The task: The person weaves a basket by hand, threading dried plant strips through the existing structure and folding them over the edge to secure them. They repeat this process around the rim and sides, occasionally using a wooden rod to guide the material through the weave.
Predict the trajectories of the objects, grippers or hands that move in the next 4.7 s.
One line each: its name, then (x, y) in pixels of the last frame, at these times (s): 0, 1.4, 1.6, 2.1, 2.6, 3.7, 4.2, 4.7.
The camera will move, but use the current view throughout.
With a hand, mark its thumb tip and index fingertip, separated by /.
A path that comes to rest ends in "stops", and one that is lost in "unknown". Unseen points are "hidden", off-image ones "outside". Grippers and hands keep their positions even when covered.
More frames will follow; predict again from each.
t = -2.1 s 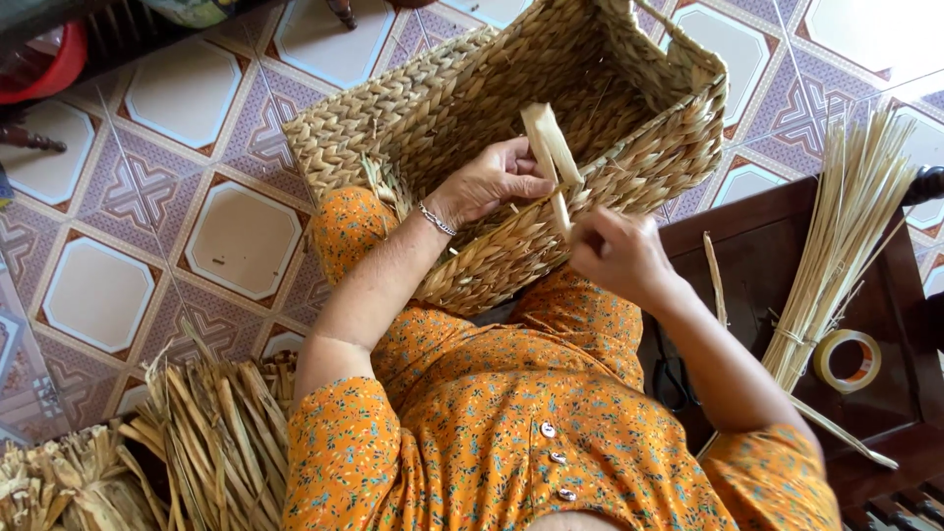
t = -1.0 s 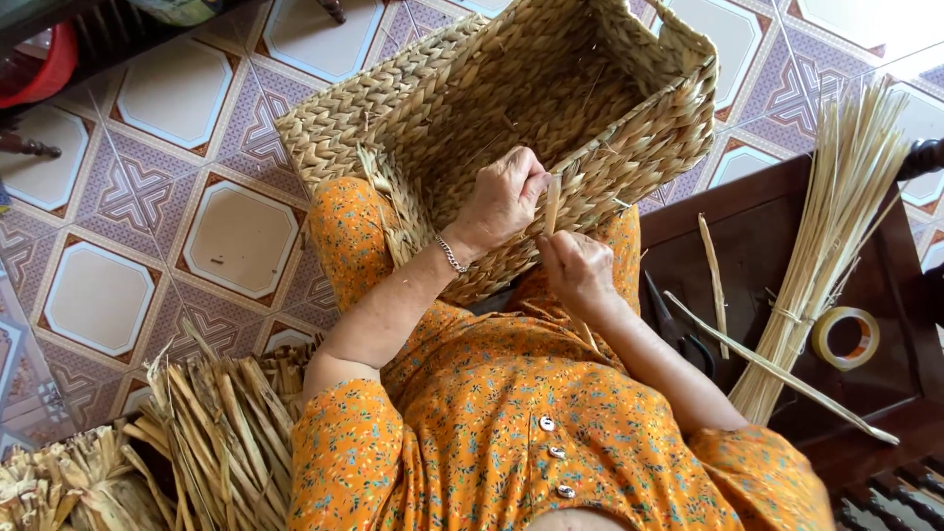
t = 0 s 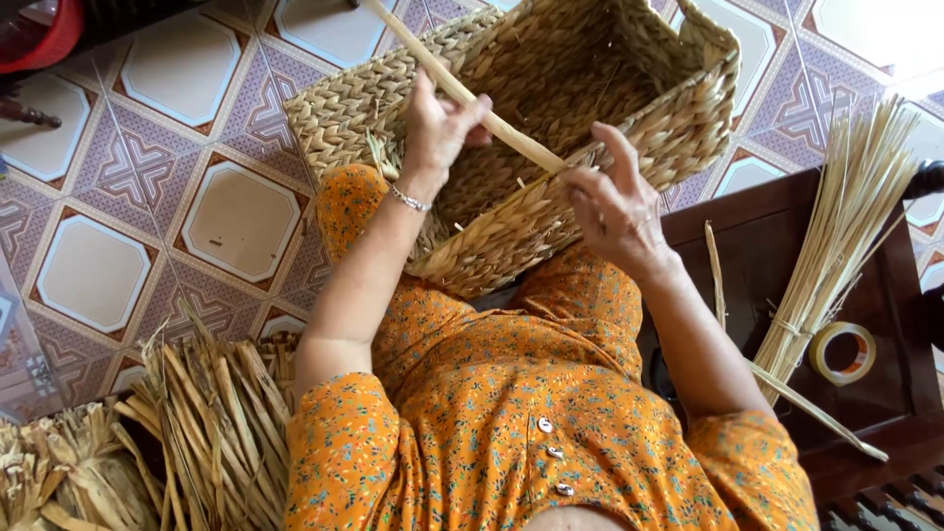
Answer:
flat dried plant strip: (460, 94) (515, 119) (510, 125) (515, 127) (563, 218) (555, 251) (474, 114) (486, 131)
left hand: (484, 96)/(450, 59) (539, 179)/(545, 158) (541, 178)/(550, 155) (541, 178)/(554, 156) (537, 171)/(542, 164) (550, 204)/(550, 169) (494, 128)/(496, 120) (466, 124)/(473, 98)
right hand: (578, 187)/(572, 169) (574, 221)/(552, 195) (564, 220)/(556, 191) (544, 196)/(559, 193) (609, 299)/(622, 295) (547, 262)/(564, 281) (574, 200)/(569, 180) (568, 213)/(547, 189)

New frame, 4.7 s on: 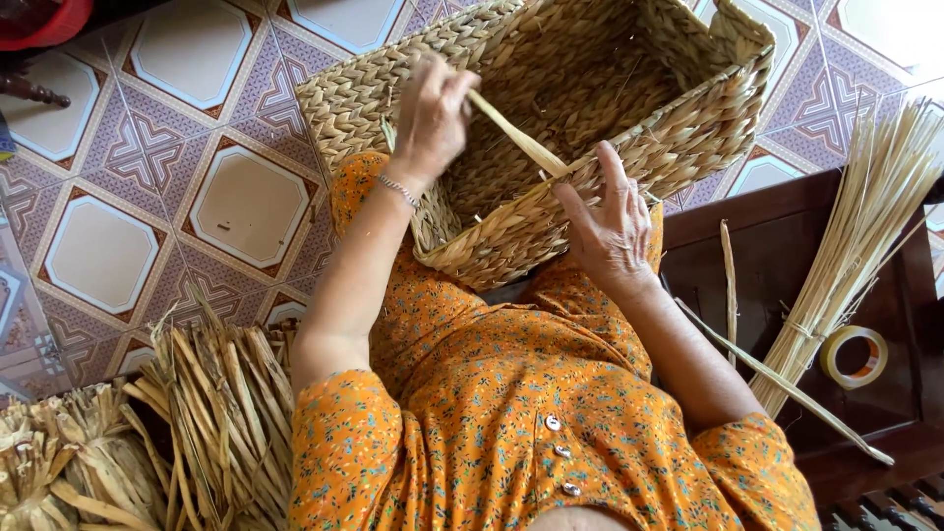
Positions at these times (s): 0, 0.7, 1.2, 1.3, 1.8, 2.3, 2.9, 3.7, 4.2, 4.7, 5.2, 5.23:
flat dried plant strip: (499, 121) (521, 123) (532, 132) (532, 132) (564, 245) (553, 245) (519, 238) (485, 132) (510, 137) (517, 143) stops
left hand: (478, 114)/(487, 87) (541, 163)/(549, 138) (549, 172)/(562, 146) (549, 175)/(560, 151) (534, 196)/(555, 158) (548, 195)/(541, 185) (562, 205)/(563, 172) (480, 144)/(485, 110) (507, 153)/(516, 155) (527, 184)/(530, 155) (532, 177)/(544, 152) (531, 176)/(545, 154)
right hand: (581, 210)/(561, 186) (583, 217)/(561, 187) (563, 191)/(575, 184) (559, 185)/(570, 188) (594, 323)/(597, 319) (546, 234)/(554, 245) (549, 236)/(567, 256) (564, 216)/(535, 193) (564, 215)/(539, 200) (566, 218)/(537, 199) (540, 206)/(550, 191) (538, 205)/(549, 192)

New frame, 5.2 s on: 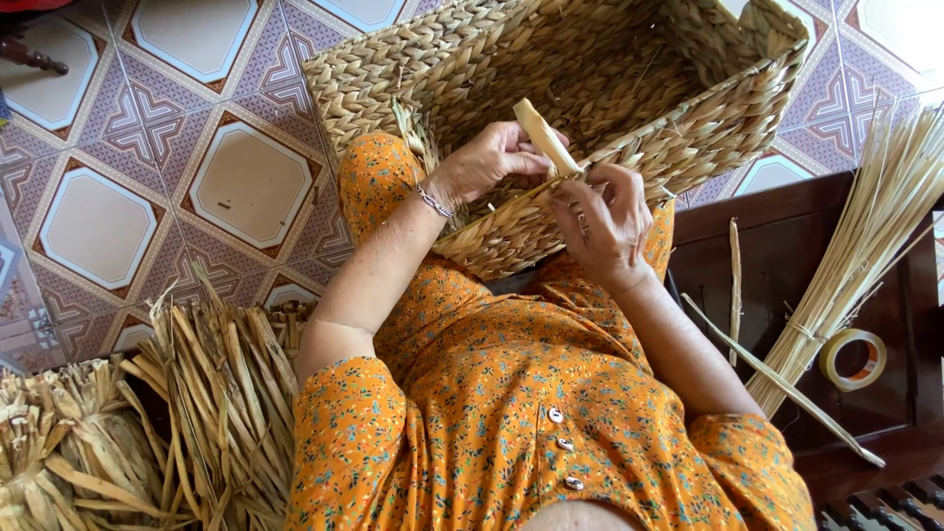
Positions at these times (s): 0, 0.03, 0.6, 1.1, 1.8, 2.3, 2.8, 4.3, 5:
flat dried plant strip: (540, 133) (540, 133) (549, 206) (559, 245) (551, 251) (589, 261) (613, 226) (524, 108) (547, 118)
left hand: (548, 168)/(561, 143) (547, 168)/(562, 145) (545, 181)/(561, 150) (548, 194)/(540, 189) (543, 189)/(534, 185) (559, 204)/(542, 217) (580, 170)/(567, 145) (519, 113)/(511, 67) (560, 149)/(562, 124)
right hand: (555, 198)/(566, 184) (553, 198)/(565, 184) (576, 264)/(574, 268) (562, 233)/(565, 228) (630, 228)/(633, 243) (689, 159)/(711, 128) (653, 168)/(640, 188) (601, 179)/(581, 155) (604, 192)/(581, 161)

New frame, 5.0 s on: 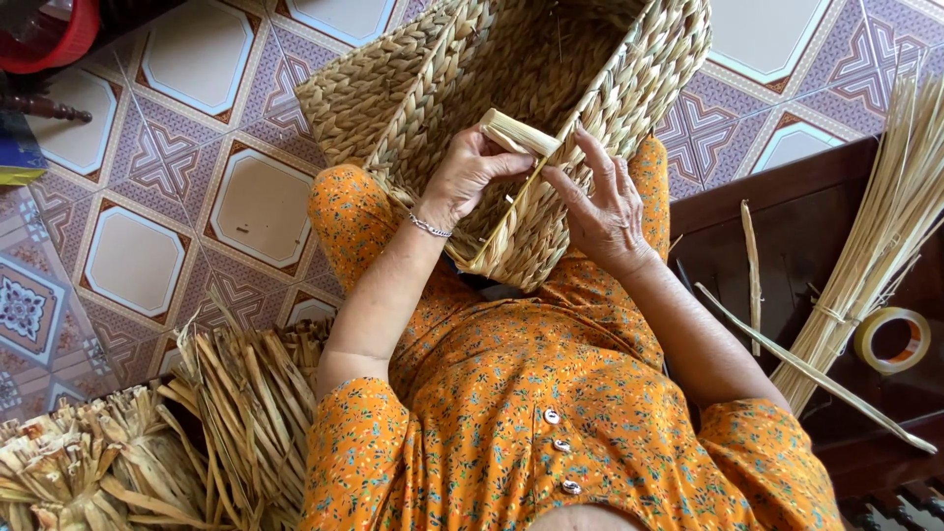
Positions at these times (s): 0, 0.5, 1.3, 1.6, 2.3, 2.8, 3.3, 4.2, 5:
flat dried plant strip: (510, 130) (519, 129) (564, 222) (557, 226) (560, 229) (559, 228) (560, 230) (577, 225) (485, 133)
left hand: (526, 158)/(527, 133) (531, 162)/(537, 141) (542, 191)/(538, 155) (538, 184)/(538, 169) (541, 179)/(536, 177) (548, 168)/(541, 144) (549, 154)/(540, 151) (554, 200)/(548, 152) (479, 124)/(468, 104)
right hand: (579, 195)/(546, 169) (564, 187)/(562, 168) (595, 267)/(597, 266) (575, 244)/(572, 236) (556, 225)/(564, 243) (555, 227)/(561, 242) (552, 230)/(558, 243) (580, 214)/(576, 237) (550, 185)/(538, 172)

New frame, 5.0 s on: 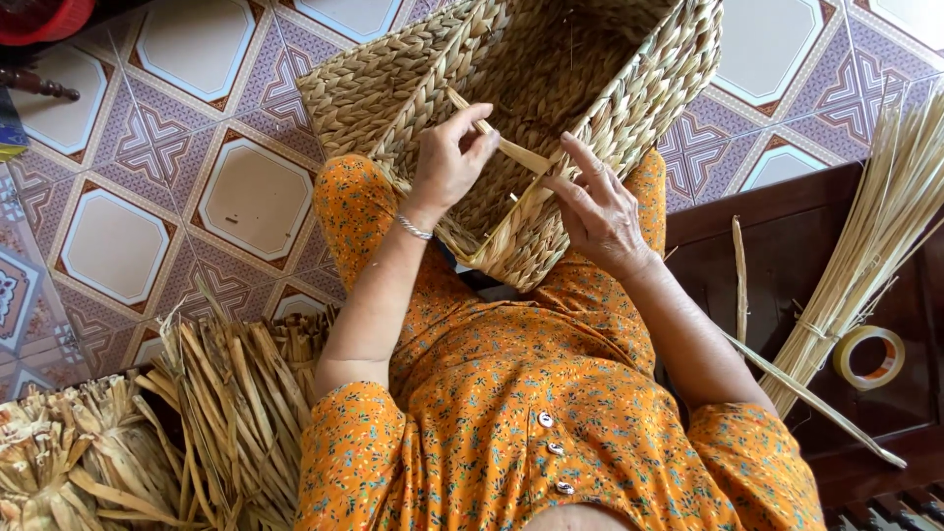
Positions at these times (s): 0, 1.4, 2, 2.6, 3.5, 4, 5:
flat dried plant strip: (497, 139) (552, 203) (555, 230) (494, 162) (514, 166) (518, 165) (546, 226)
left hand: (491, 129)/(481, 110) (534, 193)/(543, 165) (543, 207)/(554, 173) (501, 165)/(448, 98) (511, 186)/(512, 164) (526, 186)/(522, 167) (523, 202)/(534, 176)
right hand: (561, 194)/(550, 181) (581, 242)/(580, 251) (568, 285)/(577, 287) (554, 205)/(533, 192) (557, 208)/(532, 195) (549, 207)/(535, 192) (564, 265)/(567, 264)

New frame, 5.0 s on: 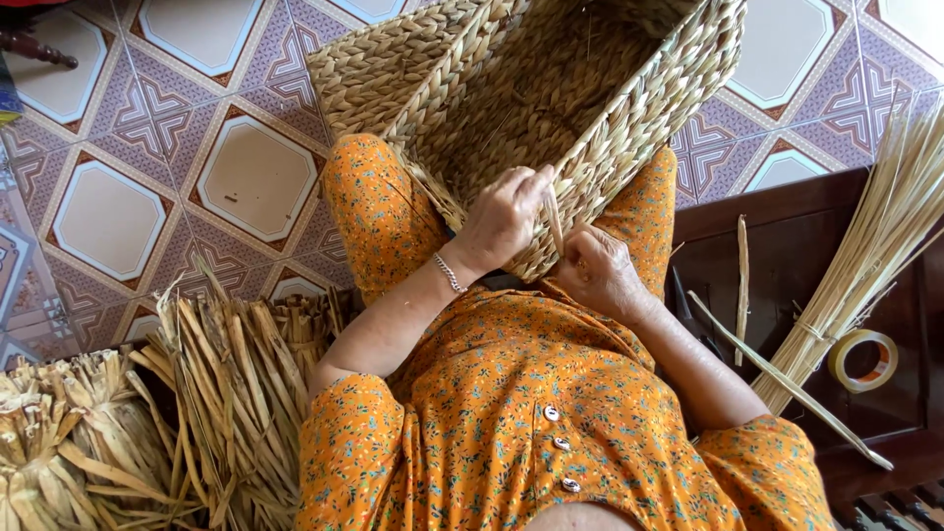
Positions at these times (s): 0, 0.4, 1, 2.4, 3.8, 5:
flat dried plant strip: (555, 218) (552, 211) (525, 170) (544, 199) (525, 182) (523, 180)
left hand: (533, 193)/(545, 166) (549, 203)/(548, 157) (515, 166)/(507, 122) (536, 178)/(539, 179) (516, 174)/(506, 140) (519, 187)/(527, 170)
right hand: (571, 259)/(575, 257) (561, 248)/(568, 255) (560, 197)/(547, 183) (557, 219)/(564, 226) (544, 215)/(537, 195) (524, 208)/(533, 196)

